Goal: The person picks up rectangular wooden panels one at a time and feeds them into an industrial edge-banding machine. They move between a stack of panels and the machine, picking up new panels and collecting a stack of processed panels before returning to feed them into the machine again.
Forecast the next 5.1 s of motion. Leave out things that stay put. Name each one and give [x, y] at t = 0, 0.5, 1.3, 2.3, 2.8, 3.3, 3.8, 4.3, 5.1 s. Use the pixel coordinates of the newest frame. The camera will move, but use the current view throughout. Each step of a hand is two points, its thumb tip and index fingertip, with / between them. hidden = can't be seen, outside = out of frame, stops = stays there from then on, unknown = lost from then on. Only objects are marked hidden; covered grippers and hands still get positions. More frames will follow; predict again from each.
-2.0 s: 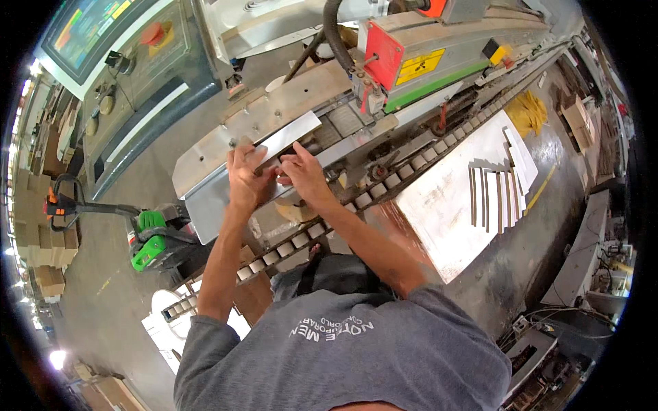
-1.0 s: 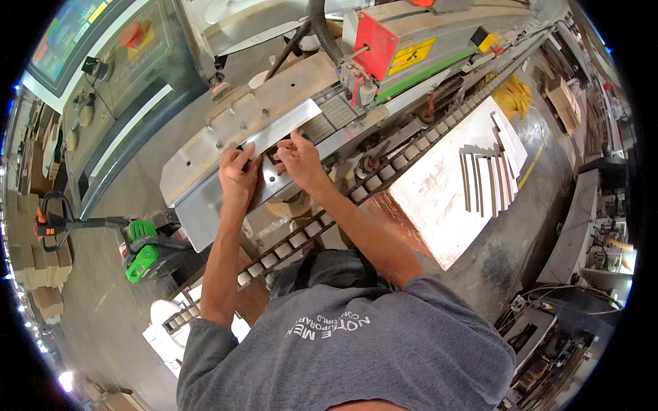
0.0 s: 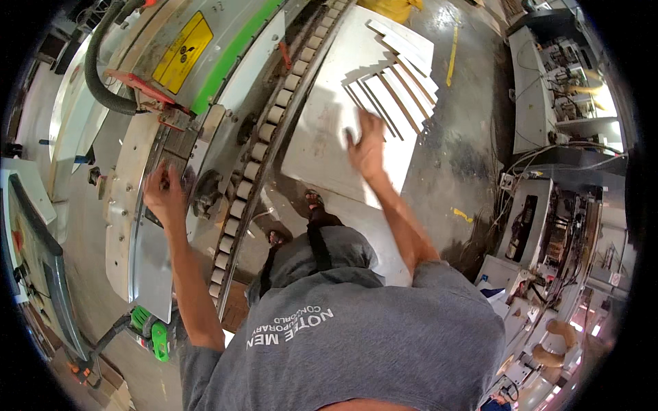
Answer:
narrow white wooden panel: [382, 104] [379, 102] [154, 219] [142, 204] [154, 162] hidden hidden hidden hidden
narrow white wooden panel: [403, 97] [403, 97] [403, 97] [403, 97] [403, 97] [403, 97] [401, 90] [275, 182] [144, 206]
left hand: [171, 166]/[163, 160] [179, 196]/[174, 189] [171, 246]/[152, 233] [152, 234]/[141, 229] [161, 191]/[153, 186] [169, 148]/[162, 141] [175, 193]/[169, 186] [266, 224]/[240, 192] [155, 236]/[142, 230]
right hand: [347, 129]/[358, 108] [376, 131]/[389, 107] [178, 231]/[178, 215] [161, 213]/[164, 192] [173, 160]/[181, 158] [269, 171]/[262, 151] [402, 112]/[407, 107] [285, 174]/[287, 160] [158, 220]/[162, 192]

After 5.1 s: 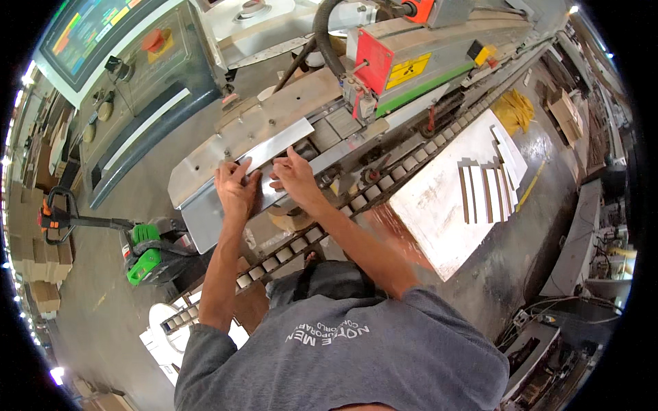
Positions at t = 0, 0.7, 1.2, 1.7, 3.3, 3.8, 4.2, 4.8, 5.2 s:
narrow white wooden panel: [275, 145] [278, 142] [310, 123] hidden hidden hidden hidden hidden hidden
narrow white wooden panel: [495, 194] [495, 194] [495, 194] [495, 194] [273, 148] [269, 149] [270, 147] [297, 133] [334, 110]
left hand: [255, 176]/[249, 162] [254, 173]/[249, 161] [283, 155]/[278, 142] [323, 119]/[318, 110] [255, 173]/[252, 160] [249, 176]/[241, 164] [249, 176]/[242, 164] [286, 151]/[280, 139] [323, 125]/[318, 114]
right hand: [274, 165]/[287, 148] [277, 163]/[281, 160] [305, 141]/[308, 146] [383, 176]/[383, 160] [271, 171]/[277, 154] [269, 171]/[273, 167] [269, 170]/[273, 168] [308, 142]/[310, 140] [372, 165]/[372, 147]

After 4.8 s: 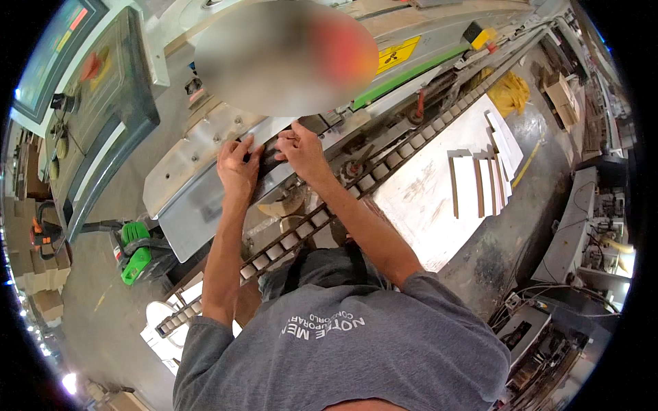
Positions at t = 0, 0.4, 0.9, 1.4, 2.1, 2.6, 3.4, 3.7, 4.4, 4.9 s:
narrow white wooden panel: [266, 132] [311, 101] hidden hidden hidden hidden hidden hidden hidden hidden
narrow white wooden panel: [471, 186] [471, 186] [456, 179] [434, 195] [247, 151] [243, 147] [275, 122] [301, 108] hidden hidden
narrow white wooden panel: [460, 186] [460, 186] [460, 186] [460, 186] [460, 186] [460, 186] [460, 186] [460, 186] [455, 172] [416, 196]
left hand: [258, 149]/[251, 138] [297, 117]/[291, 106] [289, 135]/[283, 122] [311, 189]/[302, 166] [233, 182]/[227, 164] [225, 176]/[218, 163] [250, 155]/[245, 145] [285, 132]/[280, 121] [277, 132]/[275, 122] [338, 211]/[337, 187]
right hand: [280, 139]/[283, 136] [350, 164]/[349, 143] [440, 196]/[453, 181] [432, 191]/[436, 182] [249, 171]/[259, 152] [244, 166]/[250, 154] [268, 143]/[277, 147] [301, 126]/[308, 125] [438, 188]/[456, 176] [419, 192]/[421, 185]

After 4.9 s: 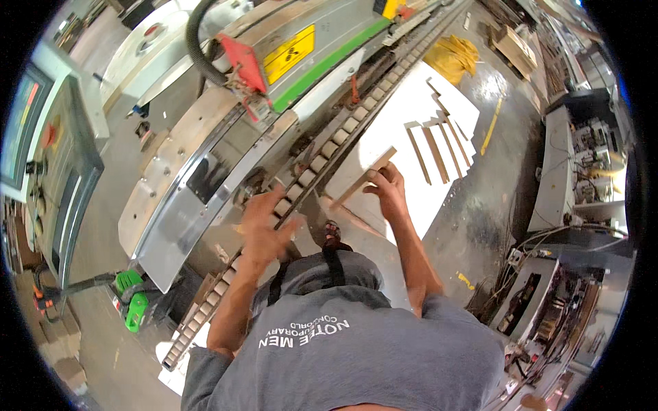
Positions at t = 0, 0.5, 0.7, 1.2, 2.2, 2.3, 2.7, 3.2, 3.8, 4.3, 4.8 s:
narrow white wooden panel: [364, 178] [205, 183] [195, 173] [192, 172] [218, 136] [225, 130] [243, 114] hidden hidden hidden hidden
narrow white wooden panel: [426, 154] [426, 154] [426, 154] [426, 154] [426, 154] [426, 154] [426, 154] [422, 145] [408, 157] [231, 173] [197, 166]
left hand: [287, 211]/[280, 188] [202, 197]/[199, 187] [190, 195]/[174, 182] [185, 202]/[175, 192] [208, 173]/[200, 163] [214, 166]/[206, 156] [240, 130]/[234, 123] [218, 161]/[215, 153] [229, 192]/[219, 178] [225, 209]/[214, 188] [191, 201]/[181, 189]
right hand: [369, 174]/[370, 168] [222, 191]/[225, 176] [206, 191]/[212, 175] [201, 189]/[211, 168] [225, 153]/[230, 152] [231, 148]/[235, 146] [300, 173]/[299, 150] [414, 158]/[425, 143] [399, 155]/[411, 139] [246, 175]/[243, 172] [208, 183]/[213, 169]

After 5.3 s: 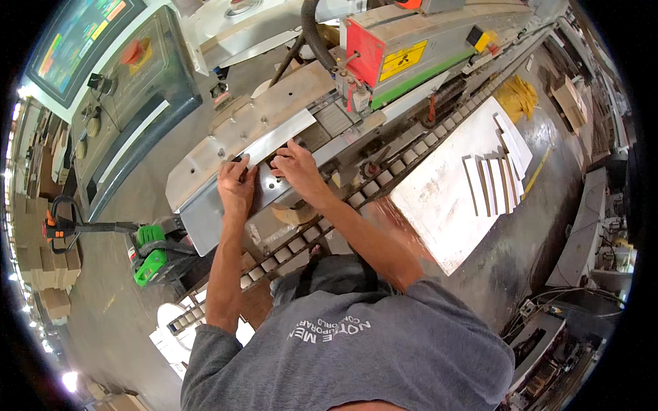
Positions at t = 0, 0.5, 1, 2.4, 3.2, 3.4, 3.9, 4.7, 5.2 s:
narrow white wooden panel: [277, 138] [301, 121] [334, 102] hidden hidden hidden hidden hidden hidden
narrow white wooden panel: [477, 186] [477, 186] [477, 186] [302, 151] [269, 142] [272, 138] [297, 122] hidden hidden
narrow white wooden panel: [488, 187] [488, 187] [488, 187] [488, 187] [488, 187] [488, 187] [488, 187] [488, 187] [464, 188]
left hand: [253, 169]/[247, 157] [272, 155]/[268, 142] [323, 117]/[319, 110] [289, 183]/[279, 162] [258, 172]/[249, 163] [257, 171]/[249, 161] [275, 155]/[269, 146] [315, 123]/[311, 115] [320, 150]/[318, 142]
right hand: [277, 157]/[281, 155] [297, 140]/[301, 143] [359, 166]/[359, 147] [319, 174]/[320, 156] [278, 158]/[283, 153] [277, 157]/[280, 153] [296, 141]/[299, 145] [460, 178]/[470, 166] [455, 191]/[467, 177]

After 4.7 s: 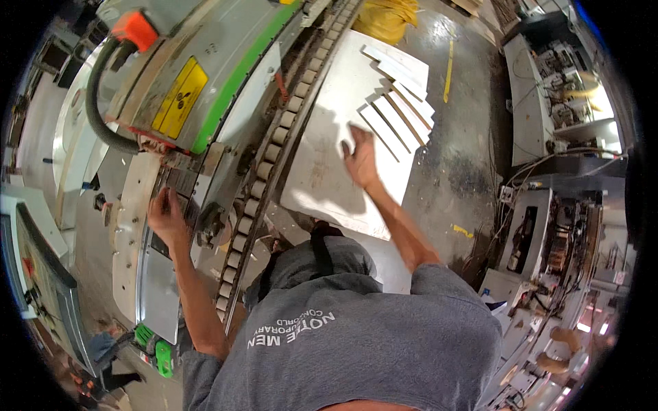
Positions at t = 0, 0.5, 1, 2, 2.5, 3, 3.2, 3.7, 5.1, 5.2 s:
narrow white wooden panel: [383, 132] [359, 145] [251, 201] [154, 227] [153, 222] [165, 184] [168, 173] hidden hidden hidden
narrow white wooden panel: [395, 122] [395, 122] [395, 122] [395, 122] [395, 122] [395, 122] [395, 122] [394, 119] [155, 229] [153, 228]
left hand: [172, 191]/[167, 185] [190, 213]/[185, 207] [259, 248]/[237, 224] [162, 254]/[149, 249] [160, 249]/[148, 244] [171, 207]/[161, 203] [178, 185]/[168, 181] [167, 204]/[161, 199] [170, 254]/[157, 245] [164, 251]/[152, 244]
right hand: [344, 144]/[348, 125] [353, 151]/[359, 131] [272, 179]/[261, 179] [167, 241]/[169, 217] [165, 236]/[170, 228] [181, 200]/[179, 182] [205, 220]/[194, 200] [361, 132]/[372, 111] [180, 251]/[178, 231] [171, 242]/[173, 219]

